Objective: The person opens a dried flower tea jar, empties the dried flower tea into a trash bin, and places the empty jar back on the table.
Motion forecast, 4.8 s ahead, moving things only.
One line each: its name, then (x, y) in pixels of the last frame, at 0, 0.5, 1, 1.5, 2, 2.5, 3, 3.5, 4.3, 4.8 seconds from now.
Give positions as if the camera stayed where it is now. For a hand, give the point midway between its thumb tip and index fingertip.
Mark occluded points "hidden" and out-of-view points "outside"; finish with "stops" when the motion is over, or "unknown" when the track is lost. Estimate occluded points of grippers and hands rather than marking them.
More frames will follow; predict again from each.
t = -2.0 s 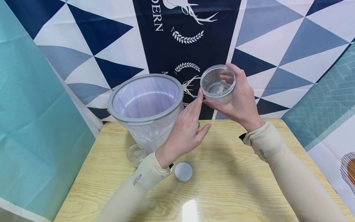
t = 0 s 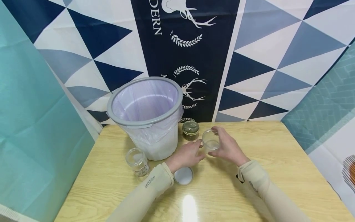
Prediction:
empty wide clear plastic jar: (211, 141) (211, 149) (211, 151) (211, 156) stops
clear jar of dark dried tea: (190, 132) (190, 132) (190, 132) (190, 132) (190, 132) (192, 131) (195, 131) (203, 123) (211, 121) (213, 120)
gold metal jar lid: (190, 128) (190, 128) (190, 128) (190, 128) (190, 128) (191, 127) (193, 128) (203, 120) (210, 118) (211, 117)
left hand: (210, 148) (210, 157) (210, 161) (203, 150) (198, 134) (196, 133) (199, 137) (206, 131) (210, 128) (211, 126)
right hand: (217, 141) (216, 149) (215, 151) (215, 151) (213, 120) (201, 129) (200, 130) (208, 122) (215, 120) (215, 119)

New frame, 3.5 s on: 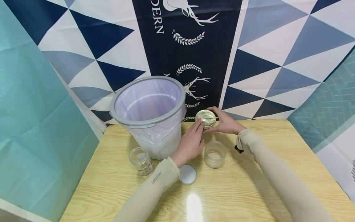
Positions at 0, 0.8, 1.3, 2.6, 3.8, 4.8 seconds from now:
clear jar of dark dried tea: (206, 122) (214, 120) (216, 119) (207, 129) (204, 135) (207, 133)
gold metal jar lid: (206, 119) (213, 117) (214, 116) (200, 128) (199, 131) (200, 131)
left hand: (209, 130) (213, 128) (214, 125) (212, 120) (208, 127) (212, 127)
right hand: (211, 121) (218, 119) (218, 118) (204, 125) (201, 138) (206, 133)

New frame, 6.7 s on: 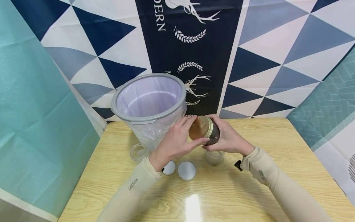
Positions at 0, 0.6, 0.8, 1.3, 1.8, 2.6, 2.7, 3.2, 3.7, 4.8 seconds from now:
gold metal jar lid: (200, 129) (202, 130) (202, 131) (201, 132) (202, 131) (201, 133) (201, 133) (203, 134) stops
left hand: (208, 128) (214, 129) (215, 129) (208, 126) (214, 128) (210, 127) (211, 127) (216, 131) (219, 134) (216, 132)

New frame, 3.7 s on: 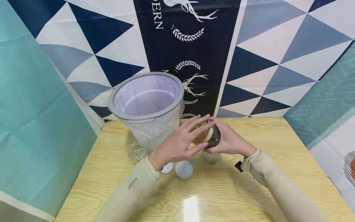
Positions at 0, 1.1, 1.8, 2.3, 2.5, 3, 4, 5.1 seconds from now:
gold metal jar lid: (202, 133) (200, 134) (199, 135) (199, 136) (198, 136) (197, 136) (186, 135) (154, 177)
left hand: (217, 133) (214, 131) (214, 132) (214, 135) (214, 135) (209, 131) (197, 134) (164, 176)

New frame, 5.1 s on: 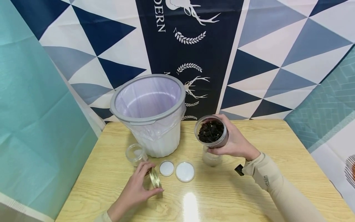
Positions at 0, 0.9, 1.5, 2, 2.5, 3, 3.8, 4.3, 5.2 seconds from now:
clear jar of dark dried tea: (212, 132) (212, 132) (212, 132) (213, 131) (213, 132) (215, 129) (196, 80) (185, 71) (172, 62)
left hand: (166, 178) (164, 177) (161, 180) (161, 181) (162, 181) (134, 136) (126, 88) stops
right hand: (214, 134) (214, 134) (215, 134) (215, 134) (215, 134) (217, 131) (199, 83) (189, 75) (179, 64)

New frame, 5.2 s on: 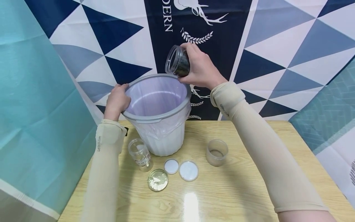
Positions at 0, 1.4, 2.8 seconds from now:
right hand: (185, 64) (180, 63) (180, 52)

